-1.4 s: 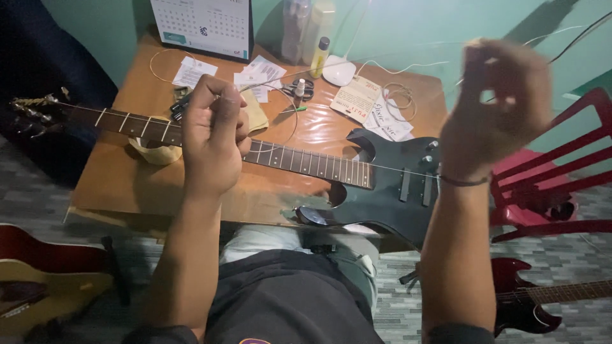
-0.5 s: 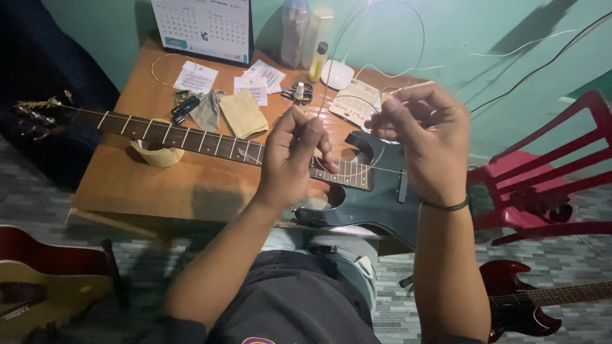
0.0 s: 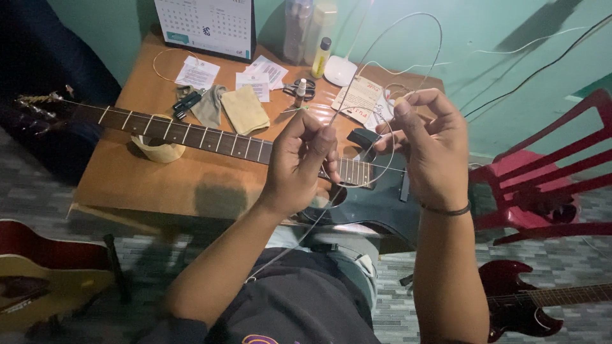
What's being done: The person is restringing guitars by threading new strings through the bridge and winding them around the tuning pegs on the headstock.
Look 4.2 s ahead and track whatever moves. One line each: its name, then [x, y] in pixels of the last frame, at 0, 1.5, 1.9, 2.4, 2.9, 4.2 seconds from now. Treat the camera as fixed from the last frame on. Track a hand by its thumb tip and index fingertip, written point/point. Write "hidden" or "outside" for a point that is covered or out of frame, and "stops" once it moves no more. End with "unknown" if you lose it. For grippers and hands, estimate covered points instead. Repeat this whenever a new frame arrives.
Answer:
loose metal guitar string: [368, 129] [357, 142] [352, 153] [350, 151] [334, 154] [380, 187]
left hand: [329, 131]/[324, 146] [334, 138]/[332, 152] [341, 154]/[338, 166] [328, 149]/[326, 162] [295, 127]/[293, 143] [303, 129]/[299, 151]
right hand: [397, 105]/[406, 109] [341, 156]/[339, 158] [360, 143]/[349, 150] [370, 146]/[358, 158] [368, 167]/[355, 177] [494, 146]/[488, 155]

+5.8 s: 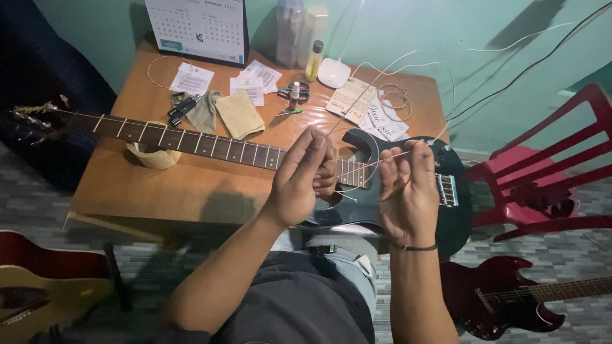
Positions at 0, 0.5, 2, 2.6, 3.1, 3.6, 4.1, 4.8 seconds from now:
loose metal guitar string: [359, 160] [354, 157] [346, 163] [354, 172] [353, 180] [335, 179] [336, 172] [295, 123]
left hand: [320, 138]/[330, 158] [311, 135]/[319, 153] [302, 132]/[310, 155] [318, 139]/[319, 158] [333, 149]/[335, 173] [300, 127]/[312, 146] [300, 144]/[314, 156] [235, 105]/[253, 121]
right hand: [420, 148]/[411, 145] [452, 145]/[439, 143] [435, 144]/[429, 150] [425, 146]/[416, 148] [362, 150]/[356, 156] [349, 172]/[344, 158] [337, 183]/[344, 154] [368, 245]/[362, 241]

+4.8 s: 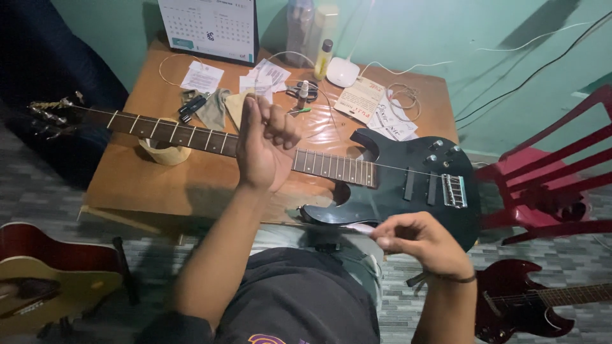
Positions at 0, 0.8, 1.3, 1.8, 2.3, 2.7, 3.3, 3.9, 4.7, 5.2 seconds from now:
loose metal guitar string: [306, 119] [354, 160] [366, 175] [353, 170] [382, 167] [341, 171] [342, 175] [365, 173] [357, 174] [318, 148]
left hand: [248, 101]/[264, 117] [318, 134]/[315, 150] [341, 145]/[344, 157] [320, 142]/[328, 152] [357, 175]/[353, 175] [310, 137]/[315, 149] [299, 151]/[310, 140] [336, 156]/[335, 180] [338, 162]/[337, 187] [292, 131]/[299, 157]
right hand: [376, 243]/[371, 239] [523, 167]/[523, 160] [395, 162]/[392, 157] [379, 167]/[347, 174] [353, 185]/[345, 167] [332, 225]/[347, 167] [493, 192]/[507, 181] [400, 164]/[406, 159] [349, 196]/[361, 159] [419, 219]/[395, 214]

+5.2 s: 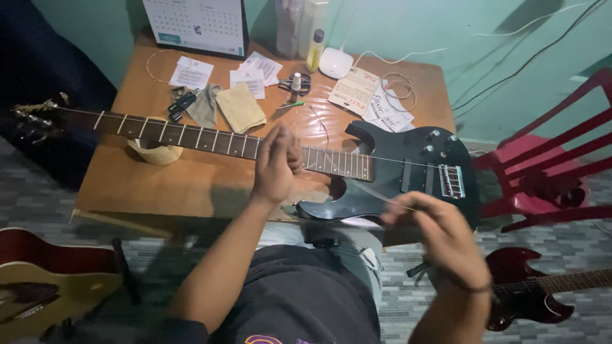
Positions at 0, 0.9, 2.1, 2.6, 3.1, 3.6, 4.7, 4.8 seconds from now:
loose metal guitar string: [311, 143] [331, 171] [291, 121] [321, 170] [361, 197] [365, 167] [365, 187] [366, 197]
left hand: [282, 127]/[292, 154] [308, 138]/[304, 161] [251, 106]/[263, 127] [260, 156]/[312, 178] [341, 179]/[345, 210] [337, 144]/[347, 166] [360, 177]/[374, 173] [363, 182]/[370, 178]
right hand: [415, 213]/[391, 208] [432, 175]/[420, 178] [386, 233]/[375, 225] [461, 173]/[467, 164] [432, 171]/[436, 167] [386, 184]/[370, 172] [463, 199]/[471, 194] [454, 191]/[463, 188]

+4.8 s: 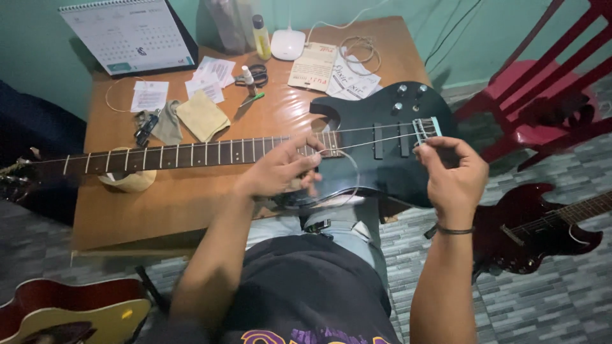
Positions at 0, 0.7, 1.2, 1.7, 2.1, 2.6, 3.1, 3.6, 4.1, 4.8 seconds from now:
loose metal guitar string: [328, 175] [301, 150] [296, 152] [305, 146] [310, 153] [264, 145] [310, 159] [309, 153] [307, 155] [301, 157]
left hand: [317, 162]/[326, 155] [271, 132]/[279, 147] [260, 136]/[271, 150] [270, 132]/[279, 146] [270, 137]/[280, 149] [203, 128]/[223, 133] [281, 136]/[295, 151] [276, 136]/[288, 156] [270, 138]/[283, 156] [266, 140]/[279, 159]
right hand: [419, 146]/[427, 141] [325, 161]/[310, 170] [306, 180]/[304, 170] [316, 176]/[328, 141] [316, 196]/[323, 154] [333, 203]/[329, 184] [371, 151]/[378, 143] [306, 168]/[313, 170] [318, 197]/[306, 181] [316, 179]/[310, 180]

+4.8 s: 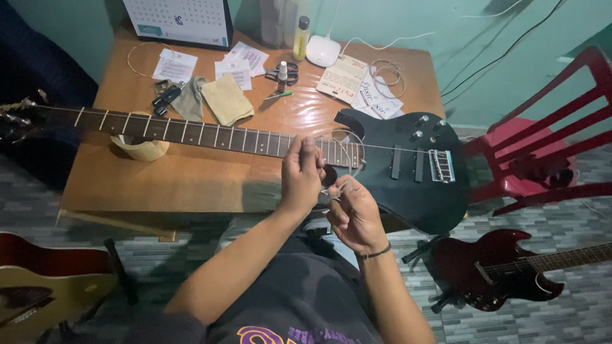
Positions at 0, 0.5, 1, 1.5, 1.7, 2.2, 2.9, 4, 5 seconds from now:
loose metal guitar string: [337, 161] [342, 165] [320, 160] [334, 176] [338, 181] [337, 164] [336, 164] [338, 164] [391, 52]
left hand: [307, 137]/[315, 158] [310, 139]/[315, 153] [303, 124]/[301, 145] [329, 149]/[318, 171] [330, 150]/[314, 173] [319, 137]/[318, 164] [310, 136]/[313, 162] [320, 134]/[312, 159] unknown
right hand: [345, 184]/[339, 184] [360, 168]/[354, 166] [357, 189]/[357, 181] [398, 165]/[400, 154] [382, 160]/[384, 154] [359, 179]/[350, 180] [377, 166]/[370, 168] [369, 172]/[378, 154] [410, 45]/[407, 50]

